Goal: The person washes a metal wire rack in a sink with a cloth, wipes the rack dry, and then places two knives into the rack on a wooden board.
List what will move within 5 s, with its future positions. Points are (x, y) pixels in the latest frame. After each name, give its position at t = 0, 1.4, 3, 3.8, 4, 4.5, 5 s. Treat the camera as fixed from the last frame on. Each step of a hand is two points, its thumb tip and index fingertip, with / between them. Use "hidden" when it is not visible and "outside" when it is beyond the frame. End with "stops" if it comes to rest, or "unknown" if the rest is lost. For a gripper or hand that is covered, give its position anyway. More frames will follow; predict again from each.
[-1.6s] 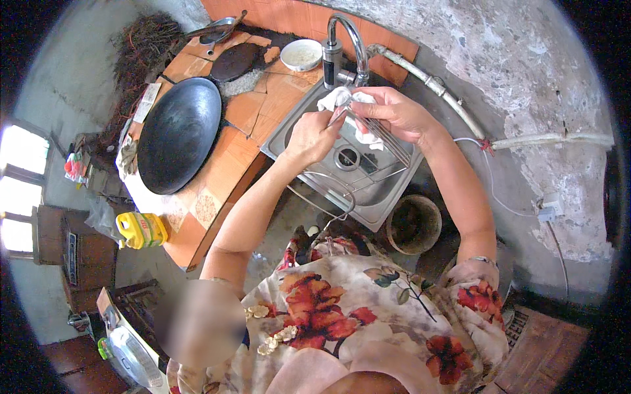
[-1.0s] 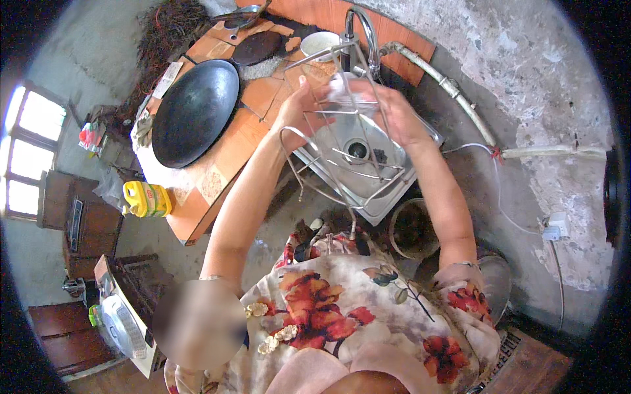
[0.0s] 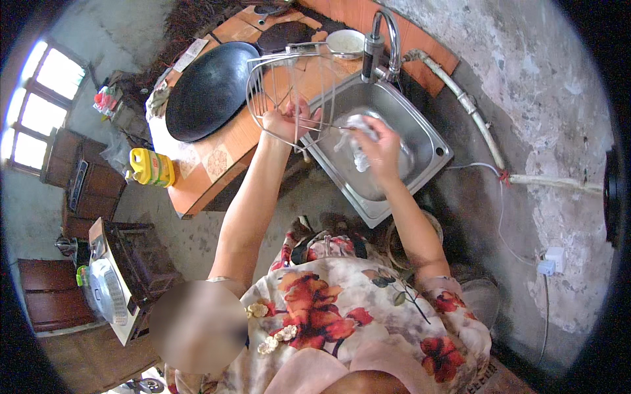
metal wire rack: (292, 97) (243, 190) (140, 258) (153, 259) (155, 259) (148, 268) (153, 285)
white wiping cloth: (359, 138) (201, 125) (177, 242) (139, 250) (152, 245) (159, 284) (133, 273)
left hand: (275, 110)/(289, 105) (221, 142)/(218, 148) (135, 268)/(139, 274) (151, 270)/(155, 266) (155, 272)/(156, 268) (150, 275)/(149, 275) (153, 288)/(153, 292)
right hand: (355, 130)/(360, 120) (216, 149)/(207, 141) (177, 220)/(178, 222) (153, 255)/(142, 247) (154, 239)/(149, 234) (162, 274)/(164, 274) (137, 264)/(140, 266)

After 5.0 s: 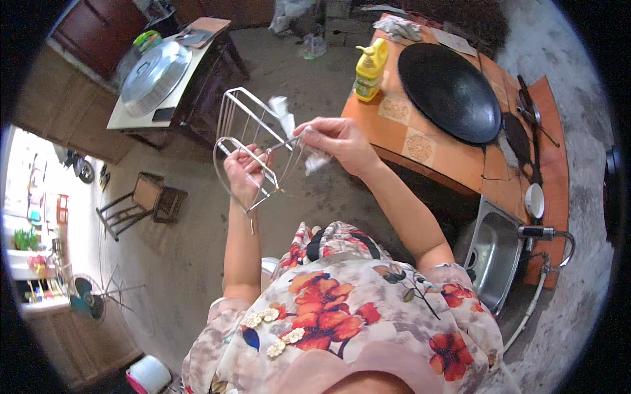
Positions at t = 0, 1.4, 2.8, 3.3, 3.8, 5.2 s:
metal wire rack: (254, 150) (254, 33) outside outside outside outside
white wiping cloth: (299, 138) (365, 45) hidden hidden hidden hidden
left hand: (249, 151)/(245, 155) (242, 26)/(240, 23) outside outside outside outside
right hand: (307, 134)/(299, 135) (277, 37)/(286, 25) outside outside outside outside

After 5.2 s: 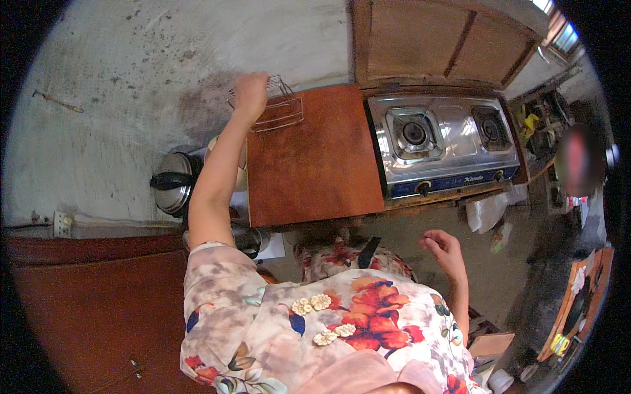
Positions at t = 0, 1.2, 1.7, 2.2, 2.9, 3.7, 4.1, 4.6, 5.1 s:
metal wire rack: (270, 103) hidden hidden hidden hidden hidden (335, 76) stops
black-handled cleaver: (474, 370) (474, 370) (474, 370) (483, 373) (518, 298) (493, 192) (432, 178) (326, 128) (288, 102)
dark patterned knife with brown handle: (473, 368) (473, 368) (473, 368) (473, 368) (471, 370) (557, 205) (481, 93) (362, 28) (344, 31)
left hand: (261, 85)/(262, 81) (475, 266)/(485, 259) (498, 306)/(497, 302) (485, 352)/(479, 350) (512, 295)/(510, 297) (470, 214)/(460, 226) (419, 218)/(414, 234) (336, 170)/(343, 186) (307, 135)/(317, 152)
right hand: (428, 241)/(426, 237) (462, 333)/(461, 333) (454, 368)/(455, 368) (467, 367)/(464, 374) (464, 363)/(462, 366) (544, 240)/(553, 238) (511, 116)/(505, 109) (396, 22)/(389, 14) (373, 17)/(363, 10)

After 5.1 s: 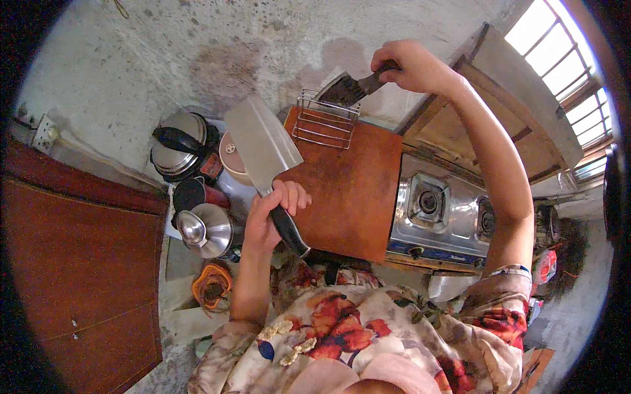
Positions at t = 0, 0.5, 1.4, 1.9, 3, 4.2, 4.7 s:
black-handled cleaver: (266, 158) (268, 154) (284, 160) (296, 148) (384, 86) (362, 73) (351, 94)
dark patterned knife with brown handle: (350, 88) (333, 77) (322, 100) (316, 92) stops
left hand: (276, 189)/(281, 207) (286, 186)/(292, 199) (302, 184)/(310, 196) (343, 160)/(355, 159) (328, 215)/(331, 214) stops
right hand: (386, 78)/(379, 68) (356, 58)/(355, 45) (331, 80)/(329, 66) (380, 175)/(379, 186) (437, 78)/(435, 74) (423, 43)/(423, 43) (383, 64)/(387, 62)

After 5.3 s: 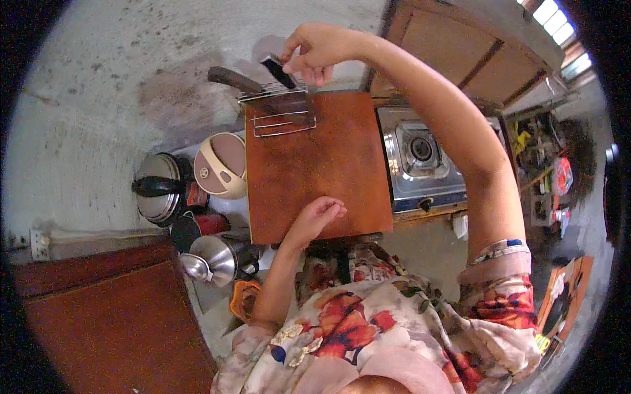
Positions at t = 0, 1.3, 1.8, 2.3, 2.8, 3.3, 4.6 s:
all-steel cleaver: hidden (467, 350) (535, 240) (326, 32) (280, 43) (271, 45) (274, 55)
left hand: (337, 207)/(342, 205) (448, 262)/(439, 261) (425, 255)/(419, 253) (313, 235)/(317, 230) (304, 232)/(309, 228) (304, 228)/(310, 225) (338, 223)/(342, 221)
right hand: (288, 69)/(288, 65) (465, 344)/(460, 346) (514, 279)/(509, 272) (401, 29)/(407, 35) (311, 10)/(317, 8) outside (277, 37)/(287, 50)

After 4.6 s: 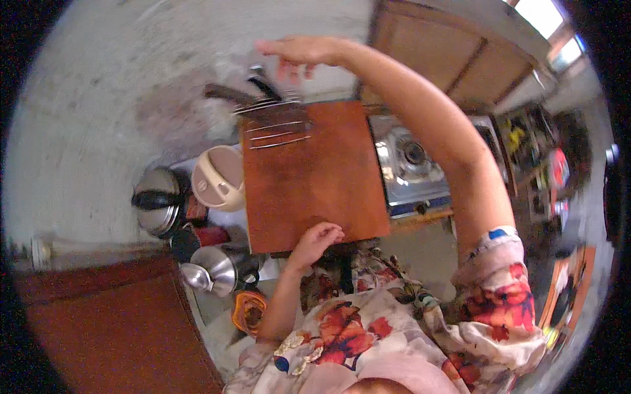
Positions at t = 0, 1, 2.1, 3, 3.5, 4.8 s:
wooden cutting board: hidden (474, 338) (538, 244) (323, 26) (277, 30) (235, 58)
left hand: (333, 231)/(338, 229) (457, 273)/(451, 273) (442, 250)/(441, 250) (315, 224)/(322, 222) (302, 215)/(309, 212) (283, 202)/(292, 199)
right hand: (258, 55)/(269, 66) (452, 344)/(448, 342) (598, 231)/(595, 243) outside outside (183, 6)/outside

